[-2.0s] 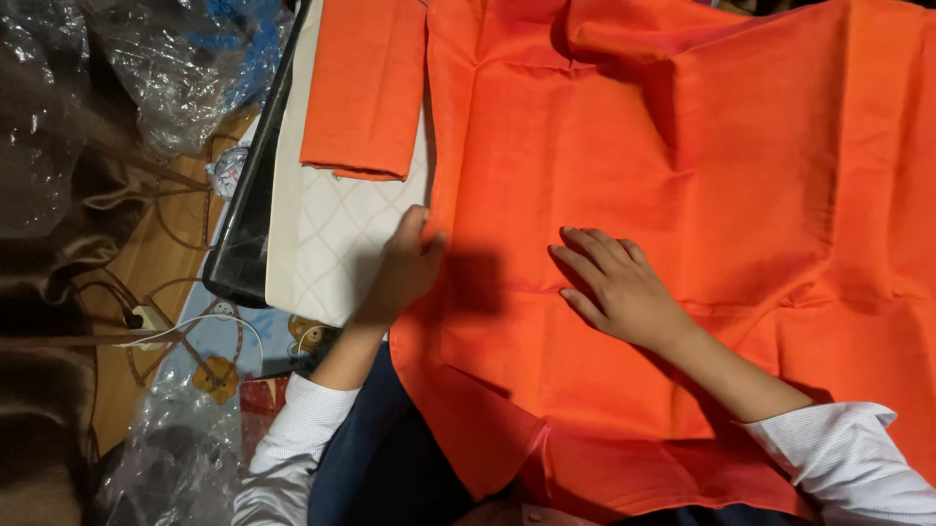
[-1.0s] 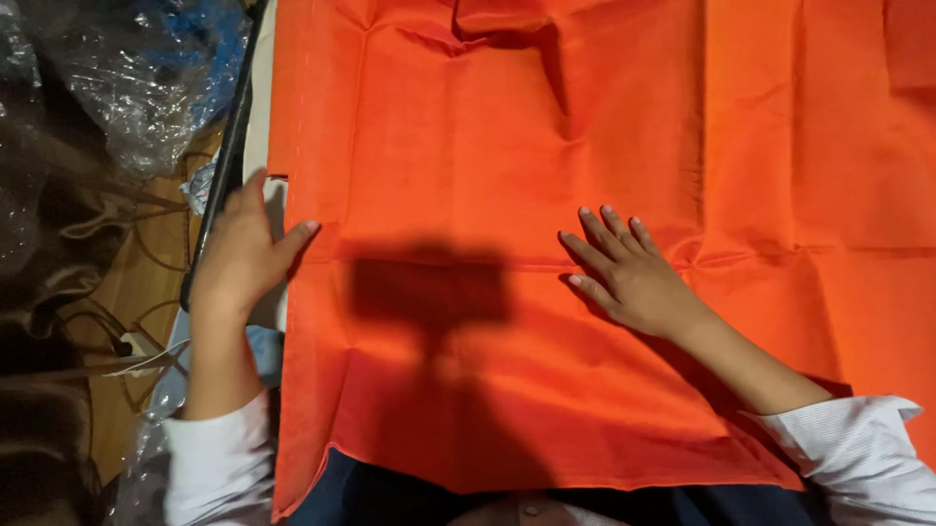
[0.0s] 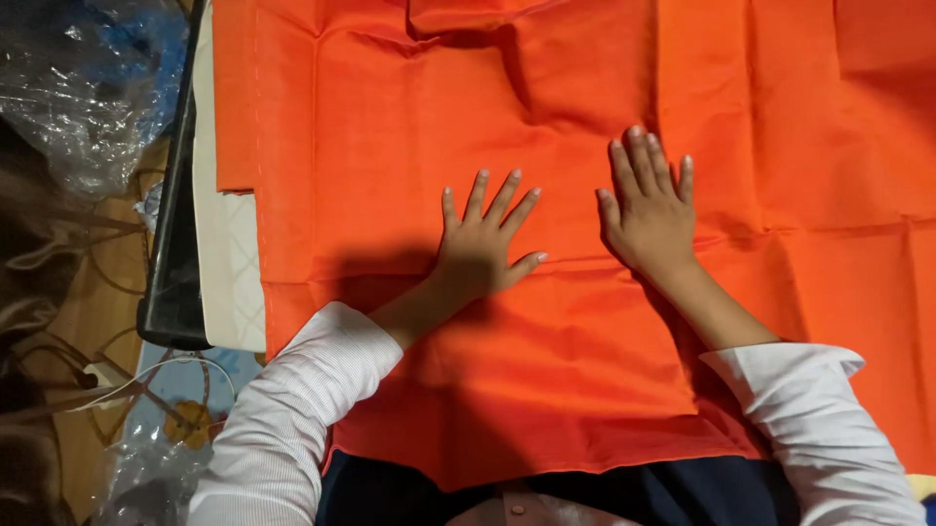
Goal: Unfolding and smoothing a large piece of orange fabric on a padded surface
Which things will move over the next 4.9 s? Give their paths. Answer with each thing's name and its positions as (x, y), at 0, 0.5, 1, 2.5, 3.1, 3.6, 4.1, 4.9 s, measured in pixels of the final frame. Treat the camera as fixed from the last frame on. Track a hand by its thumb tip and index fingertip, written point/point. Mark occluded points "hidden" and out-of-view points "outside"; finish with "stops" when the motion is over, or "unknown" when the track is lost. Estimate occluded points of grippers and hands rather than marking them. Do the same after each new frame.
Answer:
large orange fabric sheet: (614, 226) (637, 234) (642, 235) (618, 225) (615, 221) (606, 221) (605, 226) (612, 241)
left hand: (544, 254)/(535, 191) (545, 258)/(540, 256) (538, 260)/(535, 252) (483, 101)/(474, 62) (449, 117)/(440, 69) (504, 160)/(492, 112) (544, 208)/(559, 166) (533, 206)/(522, 153)
right hand: (601, 189)/(614, 141) (674, 239)/(689, 198) (713, 260)/(706, 251) (567, 148)/(578, 94) (581, 140)/(599, 84) (570, 130)/(580, 88) (537, 227)/(545, 170) (659, 209)/(693, 165)

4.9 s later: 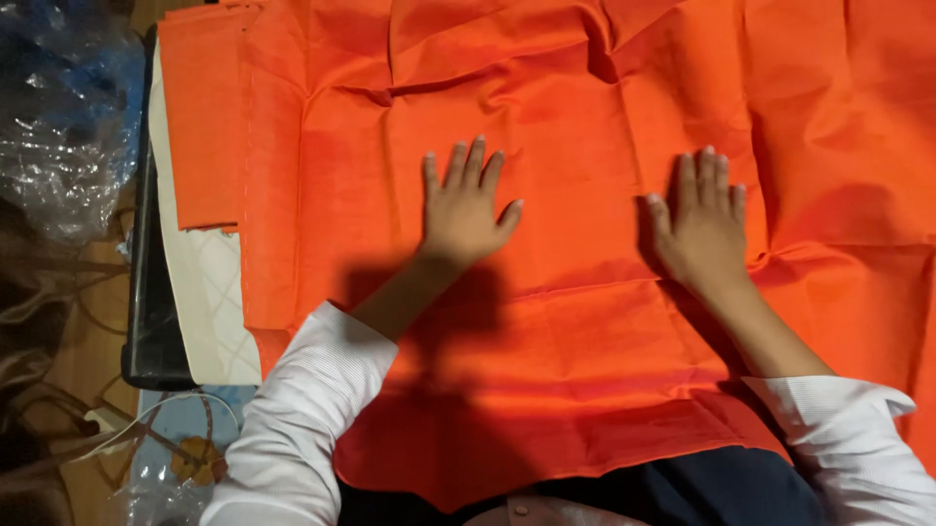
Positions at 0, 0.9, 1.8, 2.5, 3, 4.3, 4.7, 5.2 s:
large orange fabric sheet: (603, 234) (604, 240) (606, 239) (601, 241) (591, 239) (546, 225) stops
left hand: (521, 203)/(507, 152) (535, 169)/(528, 133) (513, 145)/(493, 87) (548, 225)/(549, 175) (472, 235)/(475, 186) (401, 207)/(380, 161) (388, 192)/(380, 159) (379, 143)/(363, 107)
right hand: (647, 198)/(680, 151) (632, 165)/(650, 118) (582, 165)/(600, 119) (559, 223)/(560, 172) (601, 210)/(617, 160) (499, 186)/(511, 144) (397, 184)/(384, 147) (398, 186)/(388, 145)

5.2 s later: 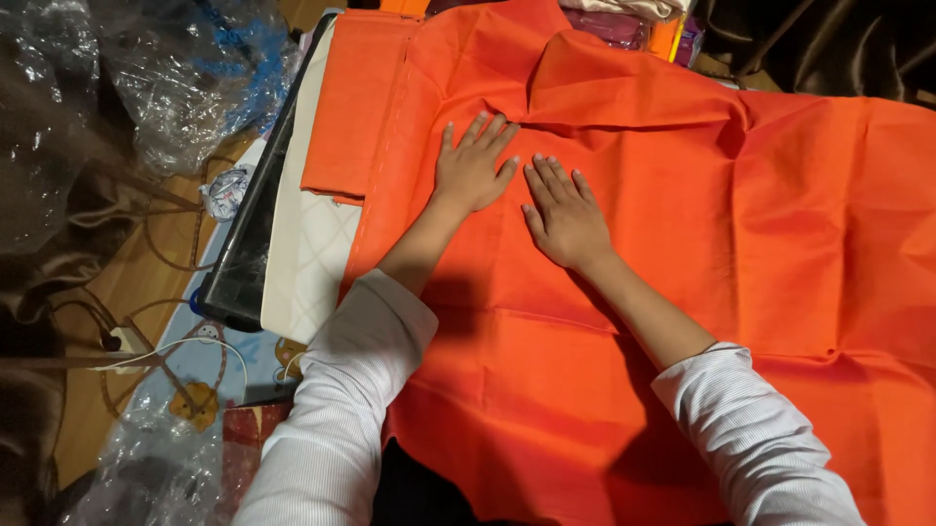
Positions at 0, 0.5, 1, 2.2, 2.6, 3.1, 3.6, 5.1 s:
large orange fabric sheet: (651, 285) (653, 287) (651, 290) (669, 304) (690, 314) (708, 316) (703, 322) (700, 320)
left hand: (517, 160)/(513, 124) (520, 194)/(529, 156) (490, 212)/(474, 168) (581, 290)/(590, 243) (595, 294)/(604, 249) (667, 305)/(713, 245) (694, 315)/(727, 267) (744, 295)/(752, 229)
right hand: (526, 204)/(528, 166) (528, 209)/(532, 170) (580, 223)/(581, 185) (653, 280)/(653, 241) (710, 294)/(733, 248) (689, 296)/(720, 247) (732, 290)/(757, 248) (846, 256)/(887, 222)

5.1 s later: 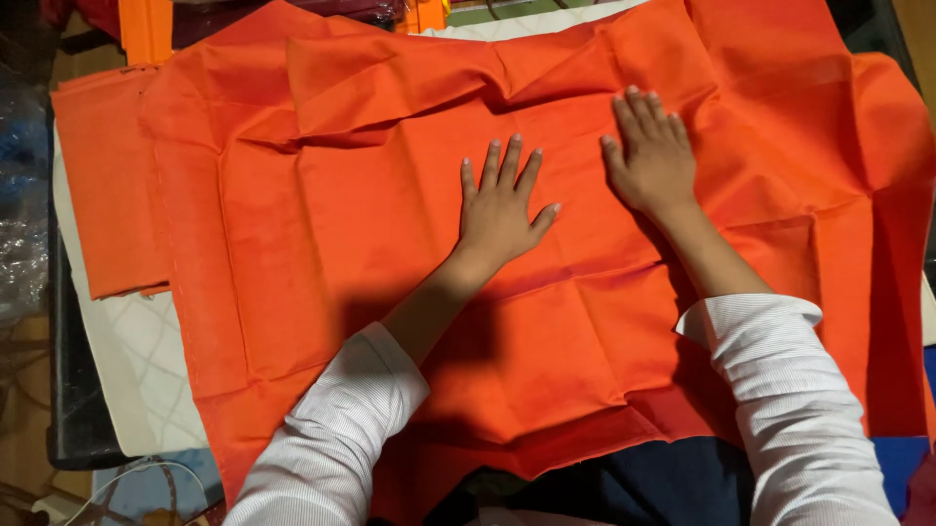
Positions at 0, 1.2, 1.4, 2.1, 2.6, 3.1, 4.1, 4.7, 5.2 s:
large orange fabric sheet: (534, 245) (538, 253) (532, 252) (518, 260) (516, 247) (506, 246) (508, 254) (516, 253) (519, 243)
left hand: (555, 207)/(533, 149) (591, 191)/(592, 134) (600, 211)/(601, 166) (649, 217)/(660, 167) (689, 174)/(689, 153) (702, 212)/(703, 141) (702, 174)/(683, 116) (704, 178)/(689, 120) (693, 172)/(683, 120)
right hand: (606, 139)/(621, 97) (611, 178)/(614, 126) (609, 206)/(607, 160) (696, 177)/(712, 139) (694, 190)/(702, 153) (754, 149)/(763, 111) (696, 125)/(688, 89) (755, 92)/(786, 63) (711, 110)/(711, 77)

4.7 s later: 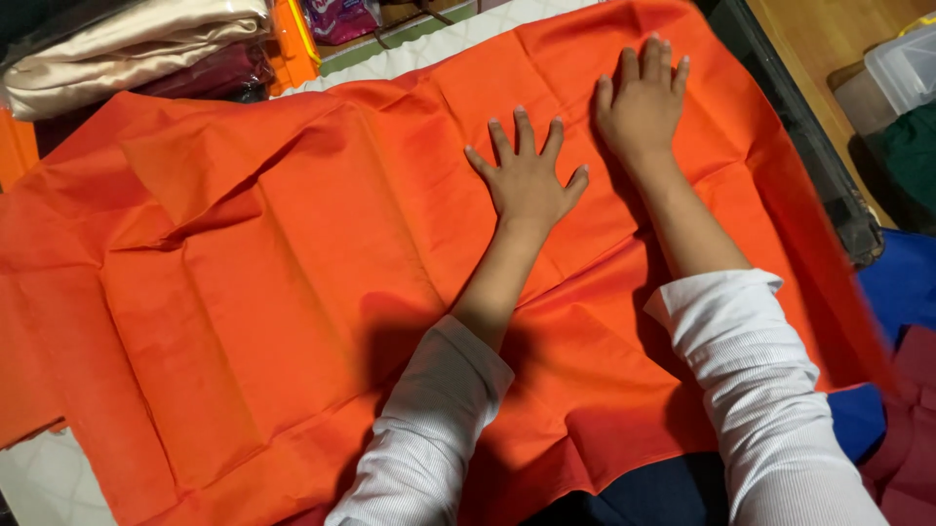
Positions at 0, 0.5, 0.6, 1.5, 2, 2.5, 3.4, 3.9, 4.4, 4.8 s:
large orange fabric sheet: (431, 285) (430, 275) (435, 282) (449, 283) (471, 290) (343, 337) (308, 275) (241, 254) (243, 284) (257, 262)
left hand: (582, 169)/(552, 119) (569, 167)/(547, 121) (566, 165)/(548, 123) (510, 251)/(494, 214) (395, 521)/(369, 442) (243, 511)/(247, 505) (18, 456)/(32, 454) (24, 441)/(25, 438) (61, 451)/outside (128, 444)/(85, 413)
right hand: (601, 81)/(620, 49) (567, 106)/(560, 76) (579, 97)/(578, 64) (521, 210)/(515, 163) (463, 292)/(440, 240) outside/(303, 467) (272, 250)/(264, 229) (202, 284)/(170, 246) (273, 448)/(214, 399) (290, 429)/(235, 398)

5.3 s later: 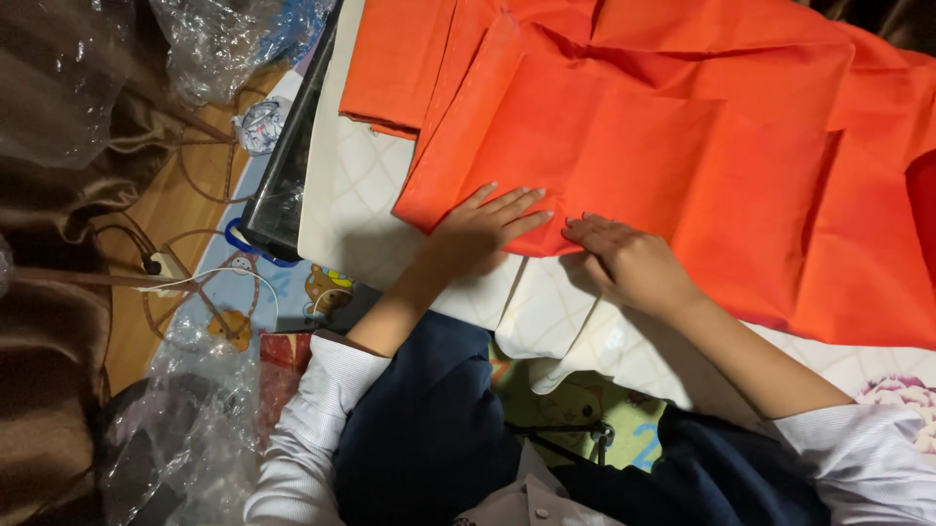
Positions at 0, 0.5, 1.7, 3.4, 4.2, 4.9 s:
large orange fabric sheet: (695, 149) (676, 155) (693, 184) (726, 209) (724, 200) (740, 209)
left hand: (499, 248)/(546, 209) (494, 215)/(535, 200) (438, 153)/(411, 133) unknown
right hand: (589, 257)/(572, 236) (614, 288)/(580, 224) (630, 342)/(604, 273) (691, 313)/(703, 271) (683, 281)/(698, 233) (720, 337)/(732, 276)

